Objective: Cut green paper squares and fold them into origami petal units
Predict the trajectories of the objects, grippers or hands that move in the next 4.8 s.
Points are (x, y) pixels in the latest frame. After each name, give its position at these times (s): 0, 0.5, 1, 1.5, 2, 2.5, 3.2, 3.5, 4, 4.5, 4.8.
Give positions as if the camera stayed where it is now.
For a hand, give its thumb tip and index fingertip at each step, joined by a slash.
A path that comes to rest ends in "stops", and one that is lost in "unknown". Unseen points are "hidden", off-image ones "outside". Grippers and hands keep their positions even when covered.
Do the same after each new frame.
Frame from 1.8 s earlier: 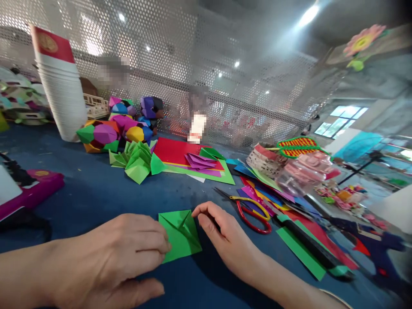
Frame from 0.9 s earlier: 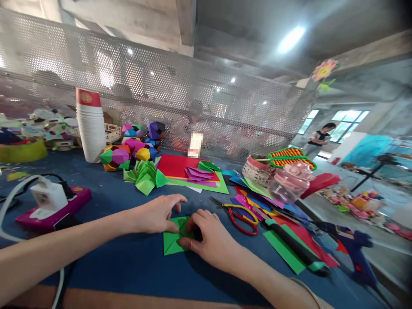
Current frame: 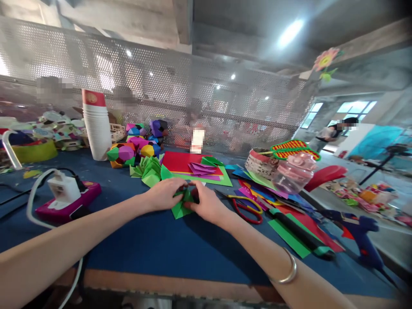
green folded origami petal: (183, 202) (190, 191) (189, 190) (190, 192) (190, 189) (192, 186) (192, 189) (194, 191) (193, 193) (190, 199) (189, 196)
left hand: (181, 197)/(188, 191) (183, 186)/(183, 184) (184, 185)/(176, 189) (187, 191)/(183, 188) (181, 190)/(180, 180) (185, 192)/(185, 185) (185, 192)/(188, 179) (184, 194)/(191, 180) (184, 194)/(191, 179) (181, 191)/(191, 183) (184, 197)/(184, 201)
right hand: (186, 207)/(187, 188) (187, 191)/(190, 190) (187, 191)/(189, 193) (187, 195)/(191, 199) (193, 191)/(194, 194) (195, 189)/(195, 191) (195, 191)/(196, 193) (195, 192)/(197, 190) (194, 197)/(191, 193) (197, 204)/(184, 197) (193, 199)/(189, 198)

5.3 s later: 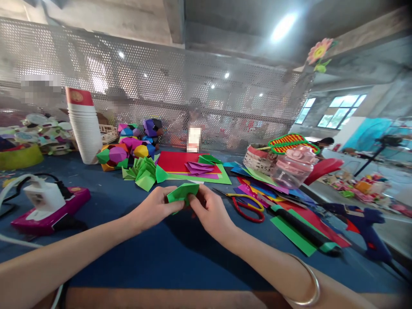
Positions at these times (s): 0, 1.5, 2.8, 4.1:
left hand: (187, 203)/(187, 204) (182, 197)/(186, 201) (178, 195)/(172, 209) (183, 200)/(183, 206)
right hand: (189, 194)/(188, 198) (184, 201)/(191, 207) (189, 196)/(192, 198) (189, 198)/(183, 191)

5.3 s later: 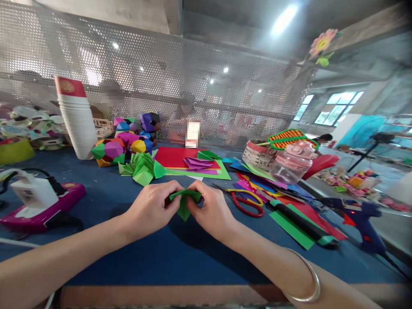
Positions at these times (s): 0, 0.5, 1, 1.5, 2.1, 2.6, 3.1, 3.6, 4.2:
green folded origami petal: (185, 203) (184, 203) (181, 201) (183, 199) (179, 200) (179, 200) (183, 202) (179, 187) (179, 186)
left hand: (178, 195)/(184, 198) (178, 195)/(183, 200) (177, 200)/(180, 203) (178, 195)/(176, 202) (178, 194)/(173, 207) (181, 194)/(177, 205) (180, 199)/(176, 207) (174, 186)/(172, 184) (170, 183)/(168, 182)
right hand: (190, 199)/(187, 198) (189, 196)/(187, 199) (188, 198)/(188, 208) (189, 193)/(190, 198) (187, 198)/(183, 204) (187, 198)/(181, 203) (189, 192)/(184, 194) (188, 190)/(188, 185) (192, 190)/(193, 197)

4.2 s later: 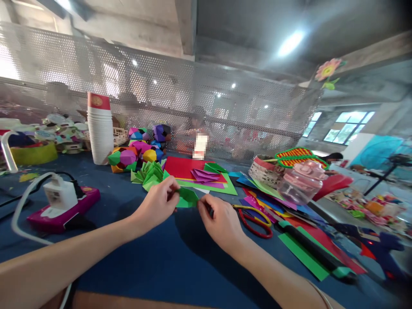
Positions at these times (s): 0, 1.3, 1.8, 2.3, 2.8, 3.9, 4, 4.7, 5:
green folded origami petal: (187, 198) (169, 181) hidden hidden hidden (164, 178) stops
green creased paper square: (215, 168) (215, 168) (215, 168) (207, 167) (197, 172) (185, 203) (182, 206) (192, 229) (192, 229)
left hand: (179, 194)/(177, 193) (166, 172)/(163, 167) (172, 181)/(171, 178) (172, 182)/(173, 179) (174, 184)/(175, 181) (185, 197)/(185, 185) (184, 196)/(184, 185) (193, 245)/(194, 239) (181, 243)/(186, 251)
right hand: (200, 203)/(200, 210) (174, 182)/(177, 177) (220, 168)/(223, 164) (208, 170)/(209, 167) (198, 175)/(197, 170) (206, 199)/(203, 177) (206, 207)/(193, 185) (201, 235)/(190, 232) (197, 248)/(192, 244)

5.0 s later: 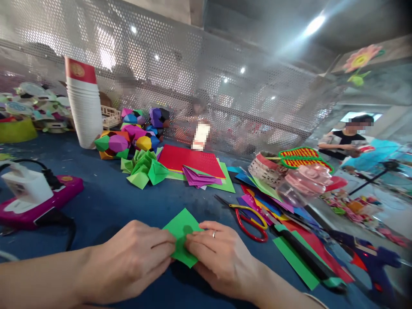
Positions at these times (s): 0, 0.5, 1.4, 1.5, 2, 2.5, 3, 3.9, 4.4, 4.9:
green creased paper square: (184, 236) (188, 226) (185, 228) (185, 229) (184, 230) (188, 237) (189, 239) (189, 244) (188, 239) (187, 239)
left hand: (171, 251)/(176, 258) (181, 222)/(168, 233) (180, 233)/(191, 216) (179, 237)/(192, 214) (180, 238)/(191, 214) (186, 235)/(179, 243) (187, 234)/(177, 245) (185, 238)/(174, 249) (187, 234)/(172, 244) (186, 240)/(161, 248)
right hand: (188, 257)/(183, 251) (192, 228)/(195, 214) (187, 236)/(188, 217) (186, 238)/(187, 217) (190, 227)/(205, 243) (193, 228)/(209, 247) (192, 226)/(210, 248) (191, 227)/(189, 235) (195, 223)/(196, 235) (194, 221)/(196, 233)

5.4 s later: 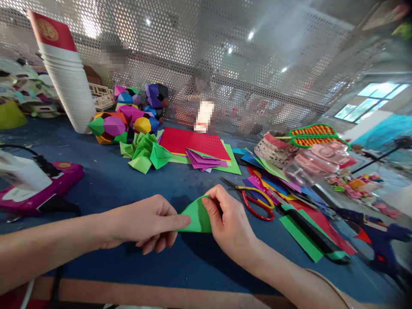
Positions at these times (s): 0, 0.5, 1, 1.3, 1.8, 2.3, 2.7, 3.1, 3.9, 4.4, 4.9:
green creased paper square: (197, 217) (201, 211) (202, 211) (203, 208) (203, 209) (190, 226) (182, 232) (183, 206) (179, 204) (178, 202) (178, 200)
left hand: (197, 226)/(167, 246) (189, 216)/(160, 228) (191, 215)/(163, 231) (190, 211)/(159, 229) (185, 211)/(167, 238) (177, 207)/(183, 218) (190, 224)/(177, 223) (188, 202)/(172, 213) (185, 197)/(173, 203) (184, 193)/(178, 198) (178, 194)/(175, 196)
right hand: (206, 197)/(208, 207) (219, 197)/(217, 205) (221, 197)/(220, 204) (223, 195)/(223, 204) (218, 193)/(219, 202) (198, 204)/(202, 213) (190, 210)/(194, 219) (187, 209)/(199, 210) (194, 205)/(204, 208) (198, 201)/(204, 206) (201, 202)/(206, 206)

